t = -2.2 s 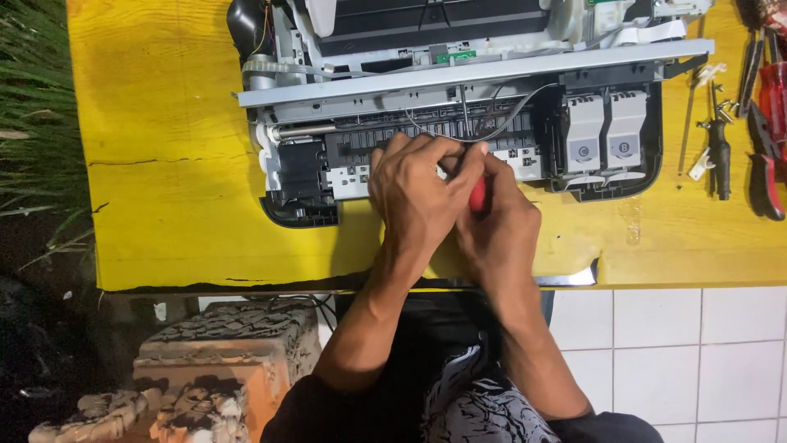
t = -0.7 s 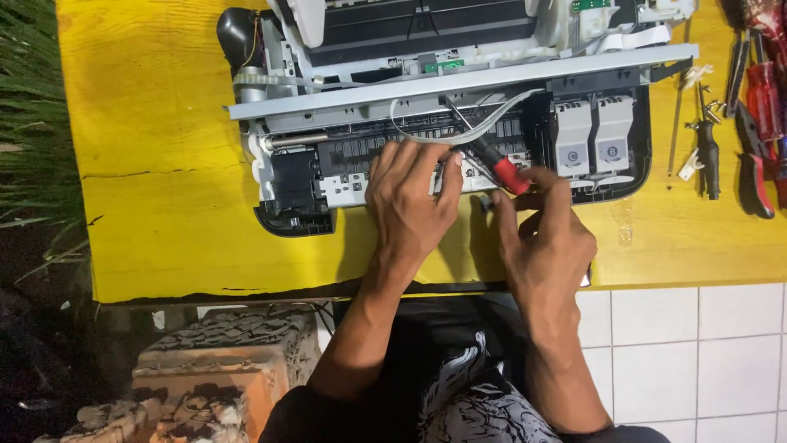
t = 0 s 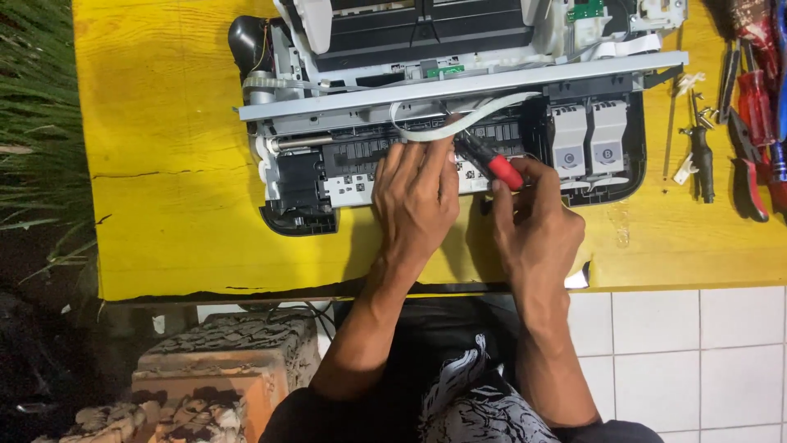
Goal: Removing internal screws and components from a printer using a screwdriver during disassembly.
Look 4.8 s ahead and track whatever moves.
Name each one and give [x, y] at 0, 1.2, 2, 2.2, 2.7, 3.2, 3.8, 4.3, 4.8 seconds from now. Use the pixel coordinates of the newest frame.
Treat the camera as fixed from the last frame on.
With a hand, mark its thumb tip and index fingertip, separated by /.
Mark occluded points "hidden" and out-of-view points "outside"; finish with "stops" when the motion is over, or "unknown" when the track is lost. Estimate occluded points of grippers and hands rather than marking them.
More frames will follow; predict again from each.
red and black handled screwdriver: [482, 153] [466, 178] [464, 166] [464, 169] stops
left hand: [442, 154]/[455, 128] [437, 154]/[456, 150] [449, 156]/[454, 140] [448, 159]/[456, 141] [448, 156]/[454, 142] [449, 154]/[454, 142] [451, 154]/[453, 144] [452, 153]/[454, 146] [469, 162]/[451, 149]
right hand: [501, 187]/[515, 168] [469, 196]/[479, 173] [461, 196]/[466, 187] [462, 200]/[469, 192] [463, 196]/[470, 187] [465, 196]/[469, 188] [465, 193]/[470, 185] [464, 194]/[473, 182] [465, 208]/[473, 186]

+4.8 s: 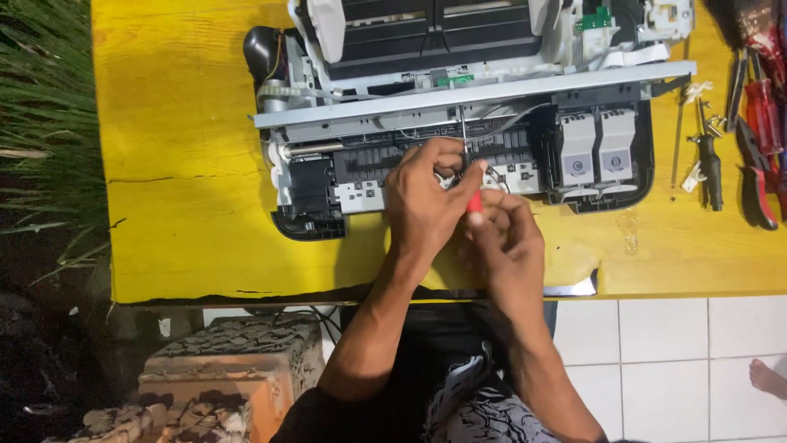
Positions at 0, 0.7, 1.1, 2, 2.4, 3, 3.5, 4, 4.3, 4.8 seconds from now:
left hand: [478, 169]/[461, 157] [485, 161]/[464, 150] [488, 162]/[466, 149] [483, 166]/[463, 155] [481, 164]/[463, 156] [458, 191]/[451, 206] [430, 125]/[464, 83] [430, 130]/[466, 85] [439, 133]/[457, 88] [493, 178]/[457, 188]
right hand: [474, 214]/[482, 193] [495, 198]/[463, 234] [501, 197]/[488, 228] [488, 200]/[476, 248] [471, 203]/[459, 236] [490, 200]/[466, 249] [473, 199]/[455, 220] [451, 211]/[449, 226] [460, 210]/[477, 207] [476, 220]/[475, 211]

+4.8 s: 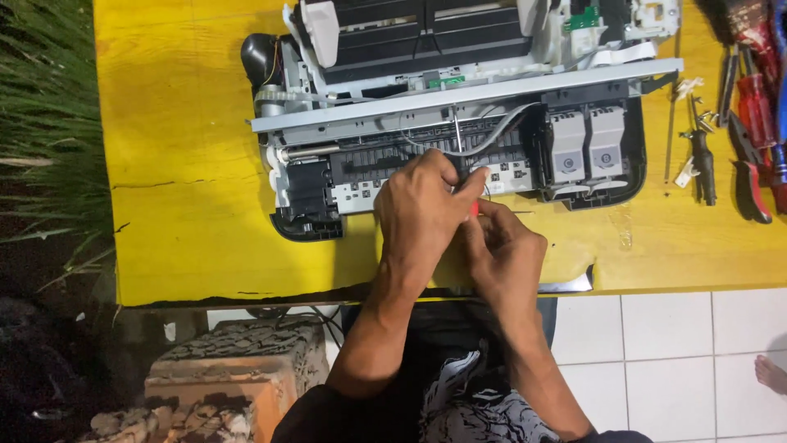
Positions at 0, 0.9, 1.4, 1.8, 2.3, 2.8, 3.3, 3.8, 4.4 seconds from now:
red and black handled screwdriver: [467, 182] [458, 189] [461, 187] [466, 185] [466, 182] [461, 186] [455, 195] [472, 179] [471, 178]
left hand: [485, 177]/[450, 187] [468, 156]/[459, 171] [484, 158]/[456, 160] [463, 147]/[461, 175] [459, 146]/[462, 166] [457, 144]/[467, 167] [457, 143]/[469, 179] [469, 144]/[465, 154] [459, 143]/[467, 159]
right hand: [470, 218]/[469, 210] [447, 228]/[484, 205] [456, 223]/[485, 219] [470, 213]/[483, 195] [471, 214]/[490, 192] [461, 216]/[490, 190] [461, 216]/[485, 198] [461, 212]/[497, 193] [466, 215]/[491, 189]

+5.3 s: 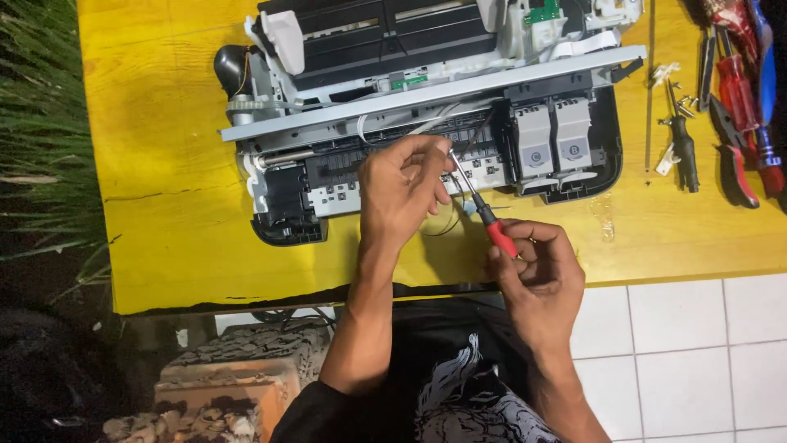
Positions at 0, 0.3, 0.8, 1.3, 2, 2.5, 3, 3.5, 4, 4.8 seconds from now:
red and black handled screwdriver: [486, 213] [534, 237] [666, 248] [683, 209] [696, 190] [712, 195] [720, 196] [584, 233] [383, 227] [313, 199]
black handled screwdriver: [684, 141] [684, 141] [684, 141] [684, 141] [683, 138] [716, 137] [714, 139] [688, 144] hidden hidden
small silver screw: [450, 153] [513, 181] hidden hidden hidden hidden hidden hidden hidden hidden
left hand: [438, 152]/[447, 149] [507, 176]/[513, 168] [652, 150]/[676, 160] [667, 114]/[696, 118] [686, 104]/[706, 93] [676, 143]/[685, 131] [615, 181]/[623, 172] [478, 206]/[496, 196] [310, 192]/[318, 178] [299, 155]/[300, 153]
right hand: [491, 249]/[507, 233] [530, 272]/[550, 256] [661, 273]/[664, 243] [675, 238]/[680, 208] [689, 183]/[701, 171] [711, 174]/[718, 176] [707, 169]/[723, 172] [558, 242]/[563, 222] [378, 260]/[375, 230] [317, 223]/[311, 222]

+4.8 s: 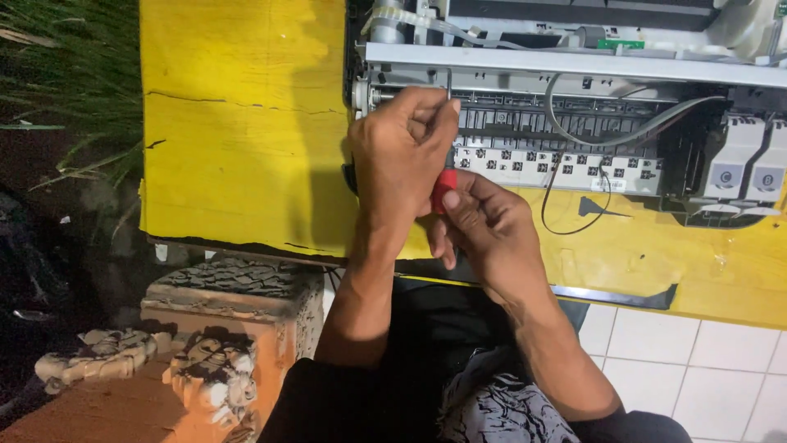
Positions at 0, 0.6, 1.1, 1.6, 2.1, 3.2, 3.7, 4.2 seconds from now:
left hand: [448, 109]/[451, 107] [443, 101]/[450, 101] [447, 99]/[454, 106] [460, 101]/[463, 129] [456, 103]/[469, 125] [396, 94]/[453, 39] [418, 98]/[424, 78] [456, 97]/[433, 139]
right hand: [447, 196]/[427, 190] [439, 191]/[421, 181] [428, 186]/[429, 198] [424, 189]/[435, 198] [442, 205]/[428, 186] [434, 185]/[414, 200] [406, 195]/[410, 206] [433, 202]/[413, 186]

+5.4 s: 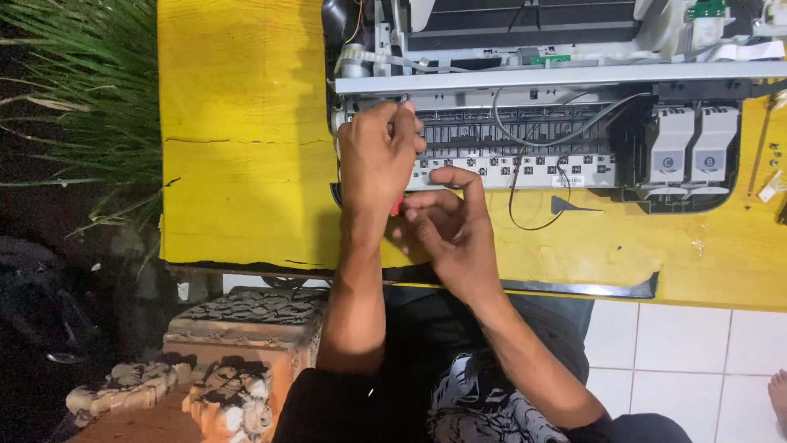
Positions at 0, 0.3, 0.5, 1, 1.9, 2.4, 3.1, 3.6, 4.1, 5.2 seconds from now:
red and black handled screwdriver: [398, 185] [413, 177] [418, 178] [401, 188] [407, 187] [422, 171] [492, 212] [717, 257] outside [765, 255]
left hand: [402, 106]/[420, 127] [414, 102]/[421, 128] [418, 117]/[418, 127] [400, 111]/[426, 133] [412, 110]/[415, 123] [410, 110]/[426, 127] [484, 139]/[494, 129] outside outside [697, 242]/[706, 236]
right hand: [408, 212]/[432, 178] [404, 215]/[432, 189] [401, 220]/[440, 196] [392, 227]/[425, 179] [398, 218]/[415, 188] [419, 212]/[429, 180] [485, 239]/[490, 229] [707, 265]/[707, 272] outside [748, 265]/outside

